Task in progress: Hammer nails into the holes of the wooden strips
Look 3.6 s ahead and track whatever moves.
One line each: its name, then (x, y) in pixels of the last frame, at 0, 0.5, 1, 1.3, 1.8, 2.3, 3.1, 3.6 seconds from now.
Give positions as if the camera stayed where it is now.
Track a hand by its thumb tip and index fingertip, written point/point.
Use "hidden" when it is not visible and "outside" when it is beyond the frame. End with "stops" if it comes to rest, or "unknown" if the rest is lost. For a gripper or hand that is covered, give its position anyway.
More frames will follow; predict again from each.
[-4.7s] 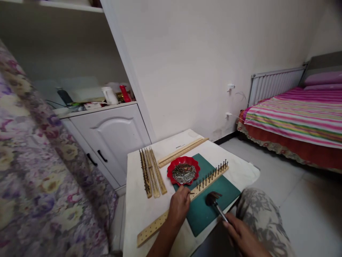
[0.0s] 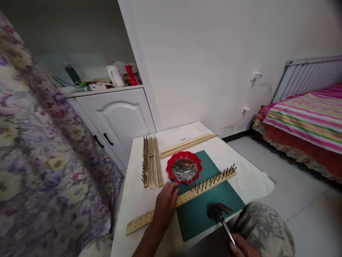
dark metal nail: hidden hidden hidden (175, 176) (190, 198) (192, 193) (194, 191) (195, 191)
left hand: (178, 189)/(181, 187) (189, 163)/(188, 164) (187, 161)/(187, 162) (173, 179)/(175, 180) (186, 201)/(189, 203) (190, 197)/(193, 200) (193, 194)/(194, 192) (194, 194)/(196, 196)

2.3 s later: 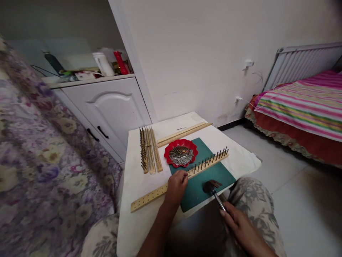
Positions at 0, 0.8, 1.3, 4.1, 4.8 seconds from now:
claw hammer: (218, 200) (218, 200) (216, 196) hidden (207, 195)
dark metal nail: hidden hidden hidden (173, 156) (182, 174)
left hand: (186, 177)/(189, 179) (188, 174)/(189, 173) (189, 175)/(192, 176) (174, 157)/(175, 160) (178, 175)/(181, 177)
right hand: (220, 209)/(220, 217) (220, 209)/(219, 216) (219, 206)/(216, 210) unknown

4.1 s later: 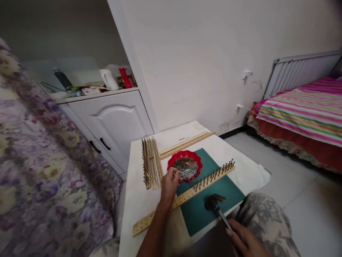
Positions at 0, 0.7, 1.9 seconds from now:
claw hammer: hidden (217, 217) (203, 199)
dark metal nail: (178, 170) (188, 191) (191, 188)
left hand: (179, 172)/(180, 175) (184, 192)/(187, 194) (191, 189)/(191, 194)

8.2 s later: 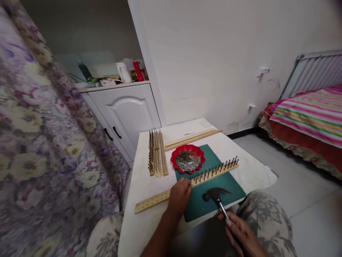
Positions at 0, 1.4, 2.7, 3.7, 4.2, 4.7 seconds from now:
claw hammer: (222, 209) (202, 192) (202, 191) (212, 192) (216, 186) (219, 180)
left hand: (189, 186)/(191, 189) (190, 185)/(190, 189) (190, 185)/(190, 191) (184, 153)/(185, 155) (187, 149)/(188, 151) (189, 151)/(190, 153)
right hand: (225, 218)/(220, 219) (203, 200)/(202, 206) (203, 200)/(202, 204) (217, 201)/(213, 208) unknown

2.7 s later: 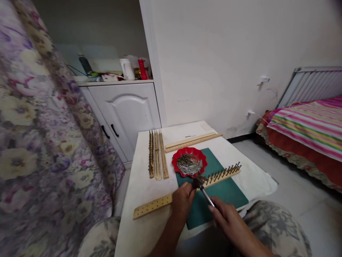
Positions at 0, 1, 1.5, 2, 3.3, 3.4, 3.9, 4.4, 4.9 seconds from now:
claw hammer: (207, 197) (218, 198) (222, 192) (225, 186) (222, 190) (220, 191) (203, 195) (205, 193) (202, 194)
left hand: (193, 189)/(193, 195) (186, 155)/(187, 157) (189, 152)/(190, 154) (192, 154)/(192, 156) (189, 188)/(190, 189) (190, 188)/(191, 189) (189, 189)/(187, 194) stops
right hand: (209, 206)/(208, 210) (225, 208)/(219, 215) unknown

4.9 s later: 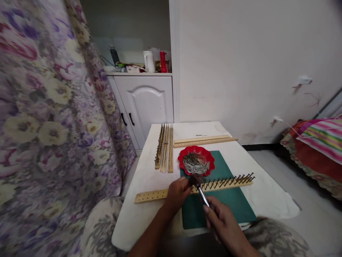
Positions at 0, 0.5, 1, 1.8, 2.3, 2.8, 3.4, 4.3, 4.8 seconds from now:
claw hammer: (203, 196) (217, 193) (248, 191) hidden hidden (241, 198) (242, 200) (238, 202) (225, 195)
wide wooden strip with holes and nails: (194, 189) (194, 188) (202, 185) (209, 183) stops
dark metal nail: hidden hidden hidden hidden hidden (196, 152) (200, 176) (206, 182) (207, 183)
left hand: (190, 187)/(188, 192) (187, 193)/(189, 186) (192, 191)/(195, 185) (191, 168)/(193, 168) (193, 155)/(191, 155) (194, 153)/(194, 155) (204, 180)/(201, 180) (206, 184)/(207, 186) (206, 185)/(208, 188)
right hand: (203, 204)/(199, 204) (218, 202)/(213, 199) (246, 199)/(240, 193) unknown

